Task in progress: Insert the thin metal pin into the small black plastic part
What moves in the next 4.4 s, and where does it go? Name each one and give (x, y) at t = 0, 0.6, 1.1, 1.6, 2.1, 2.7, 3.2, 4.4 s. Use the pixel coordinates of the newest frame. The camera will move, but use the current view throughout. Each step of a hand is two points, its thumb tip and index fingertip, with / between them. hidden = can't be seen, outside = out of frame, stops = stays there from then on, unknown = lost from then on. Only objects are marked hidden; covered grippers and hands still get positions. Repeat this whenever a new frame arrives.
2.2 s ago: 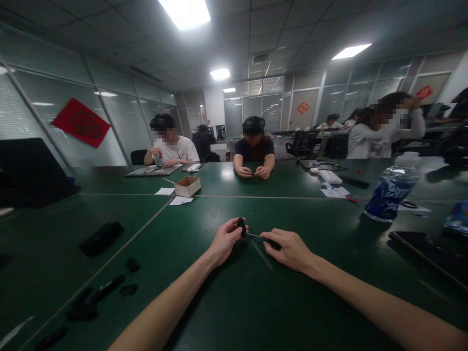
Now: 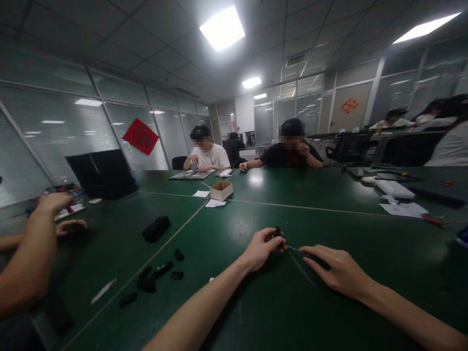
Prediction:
left hand: (284, 239)/(284, 235) (285, 238)/(285, 235) (285, 238)/(285, 234) (285, 238)/(285, 233) (283, 237)/(283, 233) (282, 235)/(282, 234) (290, 240)/(288, 238) (281, 229)/(281, 228)
right hand: (307, 260)/(297, 252) (308, 257)/(297, 249) (308, 258)/(297, 250) (307, 256)/(297, 248) (307, 256)/(298, 248) (307, 254)/(299, 247) (307, 249)/(300, 242) (306, 249)/(298, 242)

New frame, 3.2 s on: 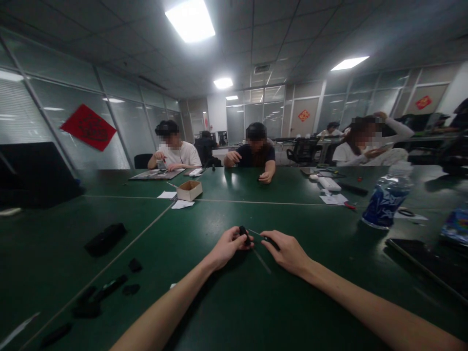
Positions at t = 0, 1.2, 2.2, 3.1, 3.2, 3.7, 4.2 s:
left hand: (250, 234)/(250, 233) (242, 225)/(244, 225) (244, 228)/(245, 229) (244, 228)/(247, 232) (244, 227)/(247, 231) (243, 226)/(245, 235) (246, 230)/(245, 239)
right hand: (265, 241)/(260, 236) (264, 241)/(258, 235) (262, 245)/(256, 238) (262, 249)/(256, 241) (262, 250)/(256, 240) (262, 248)/(254, 241) (263, 250)/(254, 245)

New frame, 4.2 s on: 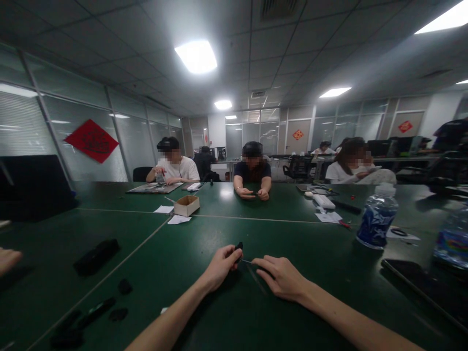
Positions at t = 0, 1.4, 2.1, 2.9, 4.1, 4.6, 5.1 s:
thin metal pin tool with black handle: (257, 264) (259, 259) (259, 260) (259, 265) (260, 262) (261, 255) (259, 264)
left hand: (243, 249)/(242, 258) (242, 248)/(242, 249) (242, 248)/(246, 249) (242, 249)/(245, 247) (242, 249)/(244, 249) (243, 250)/(245, 251) (242, 250)/(245, 246)
right hand: (260, 270)/(251, 264) (259, 264)/(253, 258) (260, 263)/(254, 258) (260, 268)/(255, 267) (260, 265)/(255, 263) (261, 258)/(257, 257) (259, 266)/(255, 267)

